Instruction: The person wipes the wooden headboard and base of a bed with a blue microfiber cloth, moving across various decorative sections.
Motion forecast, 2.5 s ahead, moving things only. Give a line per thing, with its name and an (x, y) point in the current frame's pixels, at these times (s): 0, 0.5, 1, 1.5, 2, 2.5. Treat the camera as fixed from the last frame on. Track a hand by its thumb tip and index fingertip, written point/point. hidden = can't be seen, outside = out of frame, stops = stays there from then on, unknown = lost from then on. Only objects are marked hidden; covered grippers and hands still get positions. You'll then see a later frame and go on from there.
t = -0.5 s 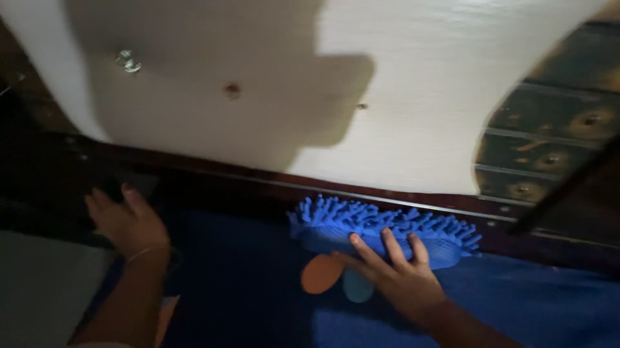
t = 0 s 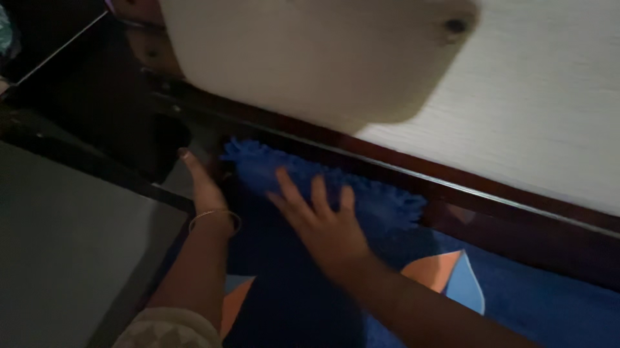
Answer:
blue microfiber duster pad: (323, 191) (323, 183) (461, 216) (258, 168) (206, 112) hidden
left hand: (177, 154)/(197, 158) (192, 150)/(203, 159) (170, 151)/(175, 151) (123, 153)/(145, 155) (67, 102)/(119, 95) unknown
right hand: (309, 221)/(273, 192) (321, 225)/(278, 191) (429, 240)/(388, 216) (240, 198)/(207, 172) (165, 176)/(127, 134) unknown

